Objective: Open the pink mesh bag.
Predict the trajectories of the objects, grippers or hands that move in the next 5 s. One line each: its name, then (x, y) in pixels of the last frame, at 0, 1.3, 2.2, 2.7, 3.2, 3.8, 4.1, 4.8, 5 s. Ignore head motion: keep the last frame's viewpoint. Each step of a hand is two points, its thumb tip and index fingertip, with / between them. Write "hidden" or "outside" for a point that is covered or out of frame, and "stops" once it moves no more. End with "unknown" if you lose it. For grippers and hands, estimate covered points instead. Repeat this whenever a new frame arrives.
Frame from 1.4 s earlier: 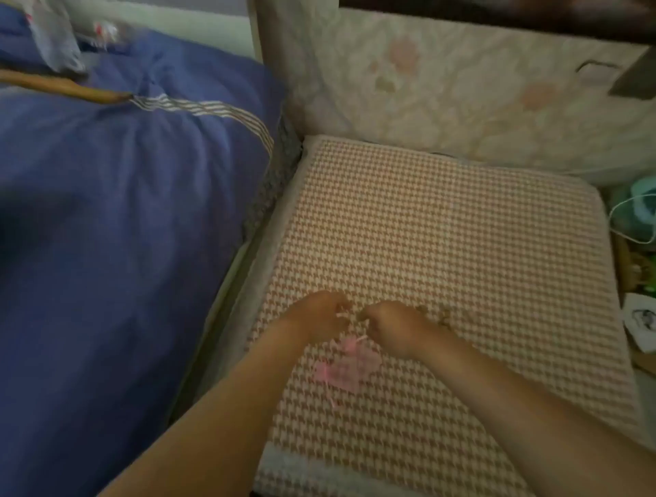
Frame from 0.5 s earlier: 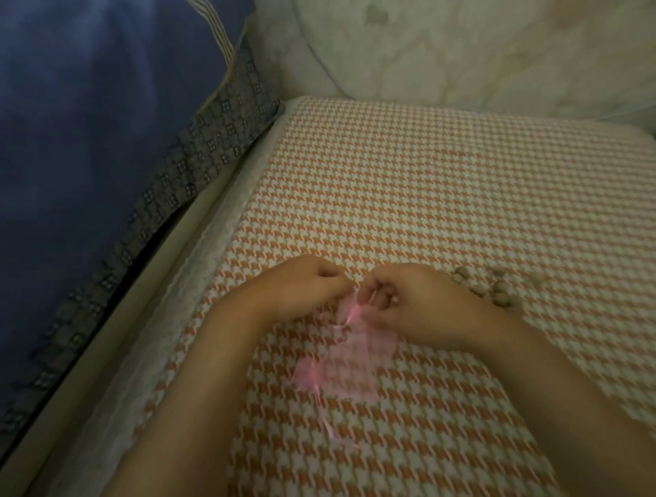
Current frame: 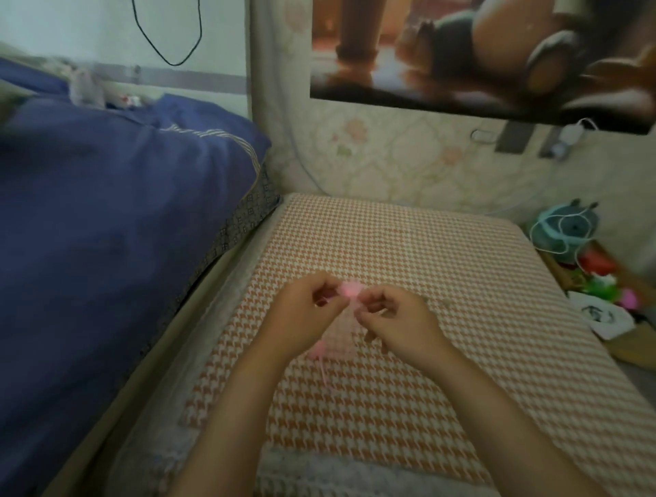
pink mesh drawstring bag: (343, 317) (393, 344) (385, 350) (387, 373) (381, 406) (358, 413) (334, 342) (295, 336) (293, 338)
left hand: (347, 299)/(347, 295) (386, 325)/(391, 336) (368, 339)/(374, 337) (372, 340)/(379, 348) (373, 376)/(369, 382) (359, 377)/(344, 380) (333, 330)/(329, 300) (294, 332)/(281, 292) (309, 319)/(305, 293)
right hand: (359, 310)/(358, 301) (392, 334)/(389, 335) (396, 342)/(396, 350) (386, 371)/(376, 363) (372, 385)/(380, 382) (362, 381)/(374, 388) (353, 327)/(351, 304) (342, 343)/(332, 329) (354, 336)/(346, 334)

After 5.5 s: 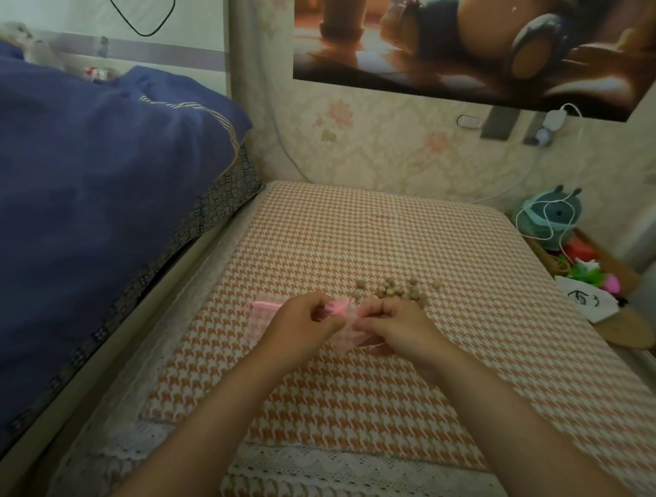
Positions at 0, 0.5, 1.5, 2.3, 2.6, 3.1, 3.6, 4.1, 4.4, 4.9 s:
pink mesh drawstring bag: (343, 325) (355, 345) (358, 355) (359, 341) (357, 337) (360, 359) (348, 370) (350, 348) (350, 351) (342, 323)
left hand: (345, 317)/(344, 315) (352, 332)/(349, 324) (341, 324)/(348, 330) (354, 323)/(350, 323) (343, 313)/(346, 308) (338, 329)/(355, 339) (358, 351)/(345, 350) (343, 321)/(348, 328) (347, 319)/(356, 316) (331, 297)/(342, 292)
right hand: (357, 323)/(357, 314) (358, 320)/(348, 317) (357, 323)/(358, 329) (358, 324)/(361, 316) (368, 314)/(367, 320) (357, 337)/(355, 338) (365, 354)/(370, 356) (359, 343)/(347, 327) (359, 335)/(353, 338) (389, 290)/(379, 286)

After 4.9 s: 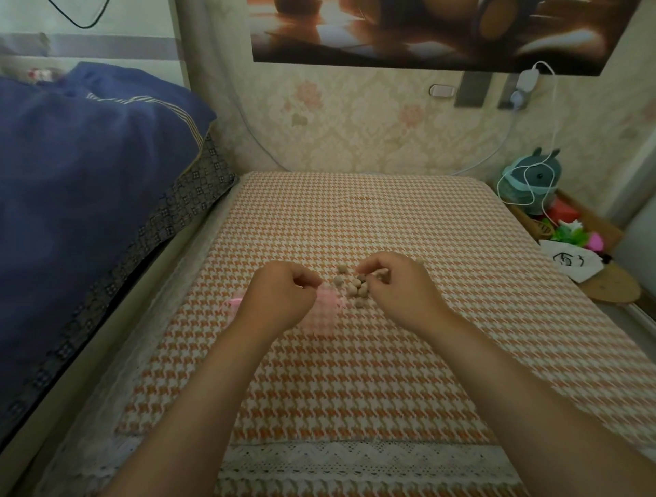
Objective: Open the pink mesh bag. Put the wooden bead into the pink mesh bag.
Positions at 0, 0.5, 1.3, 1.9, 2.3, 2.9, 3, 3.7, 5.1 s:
pink mesh drawstring bag: (321, 312) (325, 310) (324, 309) (315, 308) (326, 326) (344, 343) (344, 343) (344, 343) (355, 328)
round wooden bead: hidden hidden (331, 301) hidden hidden (360, 303) (360, 303) (373, 284) hidden
left hand: (307, 286)/(319, 280) (313, 293)/(323, 280) (313, 293)/(324, 281) (311, 288)/(317, 286) (319, 291)/(323, 294) (345, 296)/(348, 287) (348, 295)/(350, 285) (372, 284)/(370, 287) (379, 340)/(365, 316)
right hand: (366, 272)/(355, 270) (342, 283)/(344, 284) (344, 287)/(324, 282) (321, 285)/(315, 288) (346, 310)/(329, 301) (375, 299)/(358, 291) (365, 298)/(356, 291) (368, 290)/(369, 286) (398, 300)/(379, 300)

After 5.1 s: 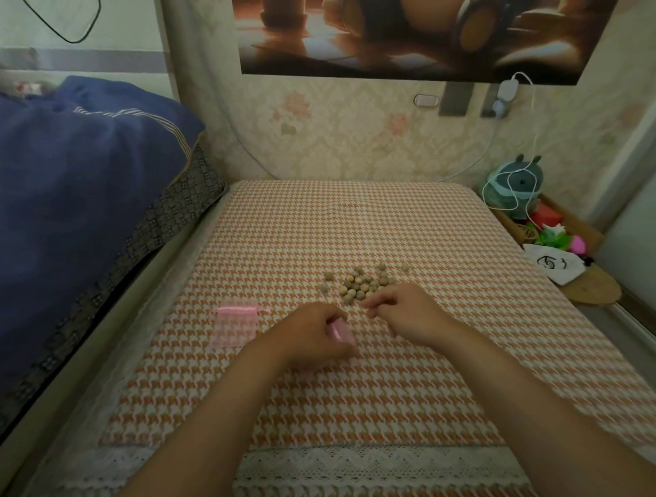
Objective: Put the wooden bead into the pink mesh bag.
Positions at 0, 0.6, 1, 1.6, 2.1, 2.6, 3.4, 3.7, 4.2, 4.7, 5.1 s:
pink mesh drawstring bag: (338, 334) (347, 349) (347, 349) (338, 339) (331, 337) (329, 337) (344, 353) (344, 353) (344, 353) (334, 341) (332, 339)
round wooden bead: (347, 299) (377, 306) (372, 300) (353, 323) hidden hidden hidden hidden hidden hidden hidden
round wooden bead: hidden hidden hidden hidden (346, 300) (346, 300) (381, 304) (378, 313) (361, 304) (345, 333) hidden
left hand: (362, 346)/(350, 322) (374, 310)/(375, 306) (370, 297)/(366, 294) (361, 363)/(341, 319) (352, 348)/(331, 336) (355, 343)/(338, 319) (376, 306)/(377, 300) (373, 312)/(372, 306) (363, 299)/(360, 310) (355, 359)/(336, 337) (349, 354)/(334, 337)
right hand: (381, 306)/(362, 307) (384, 303)/(375, 304) (370, 304)/(365, 295) (349, 326)/(349, 323) (340, 331)/(341, 331) (356, 314)/(348, 318) (389, 304)/(376, 298) (382, 316)/(376, 311) (357, 308)/(356, 301) (347, 336)/(343, 336) (344, 336)/(329, 335)

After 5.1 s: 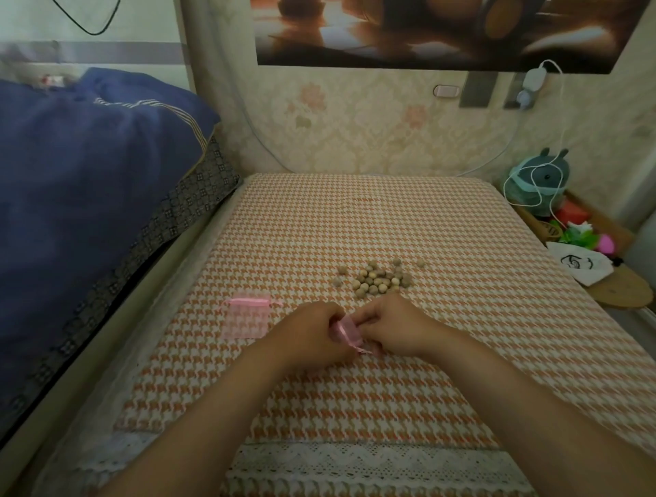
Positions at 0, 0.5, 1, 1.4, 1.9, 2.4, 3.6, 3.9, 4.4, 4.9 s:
pink mesh drawstring bag: (344, 334) (335, 347) (335, 347) (335, 347) (343, 335) (343, 335) (333, 344) (333, 344) (340, 338) (341, 339)
round wooden bead: (360, 293) (360, 293) (358, 304) (359, 296) (356, 324) hidden hidden hidden hidden hidden
round wooden bead: hidden hidden hidden hidden hidden hidden (341, 286) (352, 292) (354, 327) hidden
left hand: (362, 349)/(347, 332) (352, 295)/(351, 296) (353, 308)/(355, 301) (357, 294)/(356, 299) (359, 352)/(344, 336) (356, 348)/(345, 333) (339, 281)/(335, 287) (350, 294)/(344, 295) (344, 359)/(337, 330) (347, 350)/(339, 316)
right hand: (357, 331)/(342, 329) (371, 290)/(361, 280) (364, 303)/(359, 293) (358, 301)/(355, 294) (350, 328)/(348, 326) (356, 328)/(343, 302) (345, 290)/(334, 280) (349, 293)/(348, 286) (356, 336)/(351, 331) (360, 320)/(347, 302)

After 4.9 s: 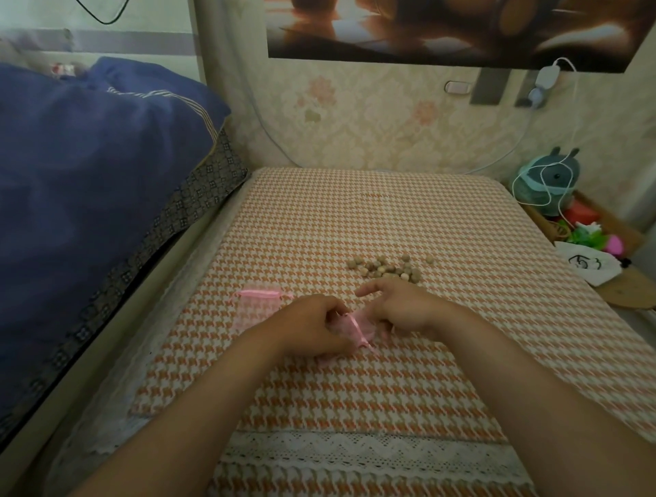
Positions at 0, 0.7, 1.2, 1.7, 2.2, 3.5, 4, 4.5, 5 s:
round wooden bead: hidden (362, 269) (358, 280) (362, 278) (372, 313) hidden hidden hidden hidden
round wooden bead: hidden hidden hidden hidden hidden (378, 282) (373, 285) (369, 296) (362, 320)
left hand: (358, 342)/(350, 309) (348, 272)/(353, 262) (356, 283)/(358, 276) (362, 270)/(361, 275) (372, 351)/(357, 300) (369, 284)/(367, 282) (374, 285)/(370, 288) (372, 304)/(359, 296) (354, 351)/(346, 318)
right hand: (371, 313)/(357, 296) (372, 275)/(356, 260) (368, 286)/(352, 266) (357, 280)/(358, 273) (370, 316)/(371, 309) (390, 282)/(374, 276) (376, 290)/(368, 280) (367, 298)/(365, 290) (360, 332)/(353, 326)

